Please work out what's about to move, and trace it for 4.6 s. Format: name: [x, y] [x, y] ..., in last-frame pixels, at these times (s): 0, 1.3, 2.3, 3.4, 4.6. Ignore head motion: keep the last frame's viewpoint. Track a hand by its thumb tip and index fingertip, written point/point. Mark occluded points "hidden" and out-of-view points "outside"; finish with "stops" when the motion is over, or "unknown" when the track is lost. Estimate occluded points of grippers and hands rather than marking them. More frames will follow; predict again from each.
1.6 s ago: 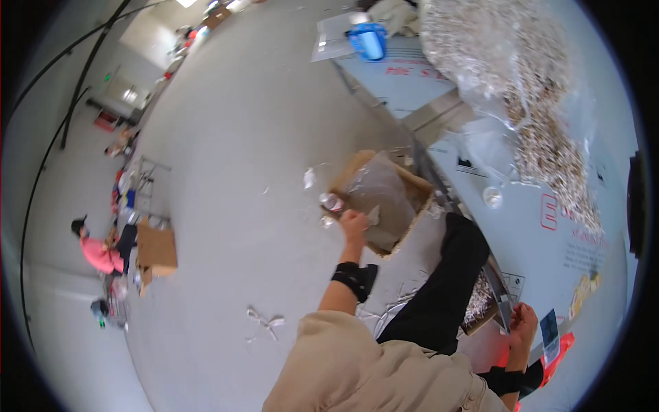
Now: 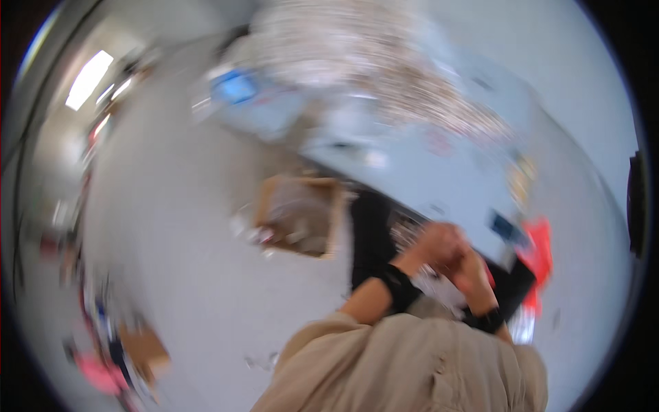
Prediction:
left hand: [452, 238]/[448, 236] [495, 195]/[494, 193] [500, 202]/[500, 195] [497, 199]/[498, 198] [496, 215]/[497, 216]
right hand: [463, 245]/[450, 241] [508, 265]/[507, 262] [508, 265]/[507, 262] [514, 249]/[514, 255] [512, 248]/[512, 251]

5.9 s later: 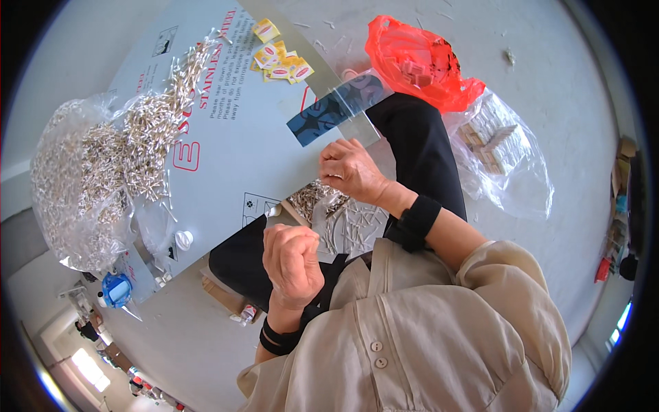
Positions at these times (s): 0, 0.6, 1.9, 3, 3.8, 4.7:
small white wad: hidden hidden [267, 173] [265, 213] [250, 208] [236, 221]
left hand: [313, 233]/[311, 238] [282, 169]/[275, 174] [265, 171]/[261, 178] [265, 213]/[259, 213] [250, 209]/[243, 210] [236, 222]/[230, 224]
right hand: [329, 182]/[327, 176] [342, 201]/[324, 188] [319, 217]/[320, 218] [306, 245]/[306, 242] [295, 224]/[293, 220] [289, 244]/[284, 240]

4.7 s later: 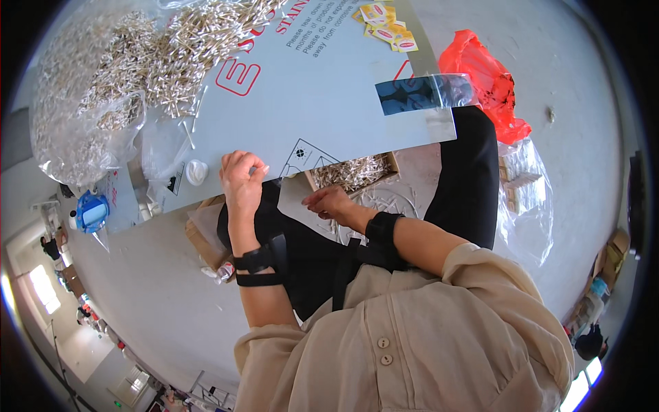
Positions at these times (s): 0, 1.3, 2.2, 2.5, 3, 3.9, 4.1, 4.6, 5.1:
small white wad: [267, 169] [360, 69] [365, 68] [354, 67] [348, 69] [391, 61] [404, 66] [409, 68] [411, 65]
left hand: [266, 170]/[258, 170] [358, 70]/[362, 62] [360, 66]/[365, 62] [355, 68]/[359, 64] [345, 69]/[341, 66] [385, 63]/[389, 58] [402, 64]/[409, 60] [407, 65]/[408, 65] [408, 63]/[409, 61]
right hand: [309, 211]/[305, 206] [368, 177]/[366, 182] [369, 165]/[365, 170] [369, 164]/[365, 169] [368, 165]/[364, 169] [368, 179]/[367, 186] [368, 180]/[367, 188] [367, 178]/[365, 183] [367, 175]/[365, 182]

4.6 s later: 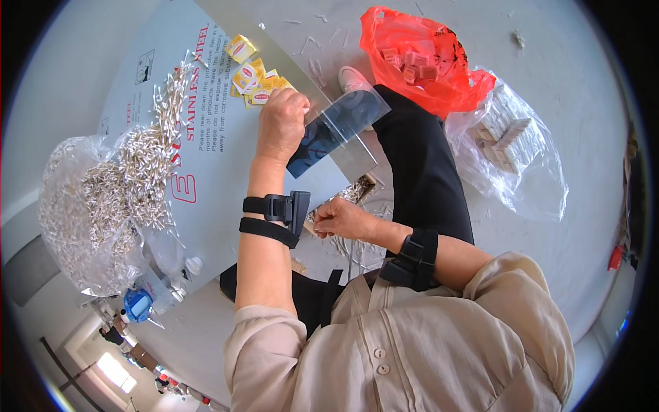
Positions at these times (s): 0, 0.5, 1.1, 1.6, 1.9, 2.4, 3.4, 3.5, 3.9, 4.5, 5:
small white wad: [307, 108] [306, 104] [274, 125] [252, 140] [260, 136] [263, 135] [268, 133] [268, 132] [263, 131] [278, 156] hidden
left hand: [303, 106]/[304, 106] [304, 103]/[302, 102] [300, 95]/[296, 97] [251, 138]/[245, 139] [258, 135]/[251, 138] [262, 135]/[255, 137] [265, 131]/[260, 134] [266, 131]/[260, 134] [262, 132]/[257, 132] [275, 154]/[271, 156] [275, 164]/[269, 156]
right hand: [317, 228]/[319, 232] [316, 225]/[319, 230] [316, 225]/[318, 229] [316, 227]/[320, 231] [317, 227]/[320, 231] [314, 227]/[318, 231] [314, 227]/[317, 230] [314, 227]/[317, 230] [314, 227]/[317, 230] [319, 213]/[318, 218] [313, 178]/[321, 177]

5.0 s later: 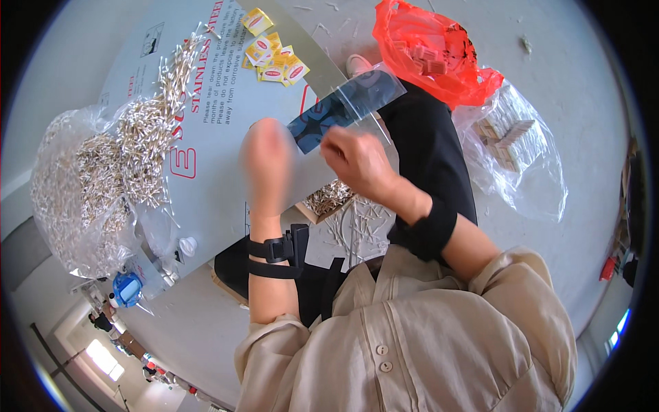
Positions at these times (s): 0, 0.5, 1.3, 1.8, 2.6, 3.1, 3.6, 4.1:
left hand: [284, 139]/[279, 130] [297, 148]/[299, 145] [298, 157]/[299, 155] [312, 194]/[314, 189] [277, 248]/[274, 245] [250, 243]/[246, 239] [219, 217]/[212, 217] [275, 101]/[271, 102]
right hand: [324, 155]/[331, 155] [303, 116]/[313, 108] [294, 122]/[312, 106] [293, 122]/[312, 106] [300, 113]/[313, 103] [308, 106]/[317, 101] [309, 105]/[319, 101] [317, 103]/[317, 100]

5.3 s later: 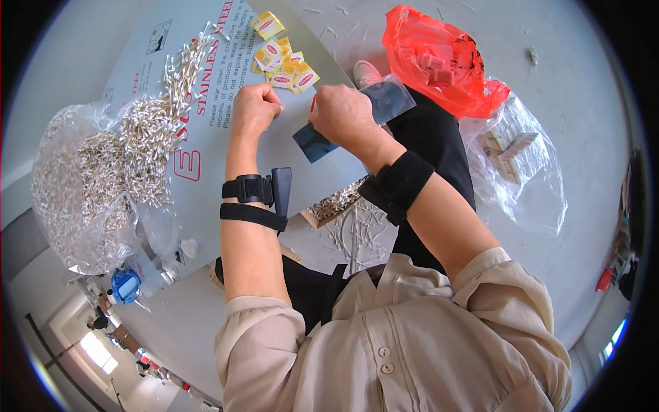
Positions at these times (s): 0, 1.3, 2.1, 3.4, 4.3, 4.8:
left hand: [278, 110]/[276, 107] [285, 106]/[284, 111] [285, 107]/[281, 111] [287, 106]/[280, 106] [292, 115]/[289, 113] [297, 114]/[290, 107]

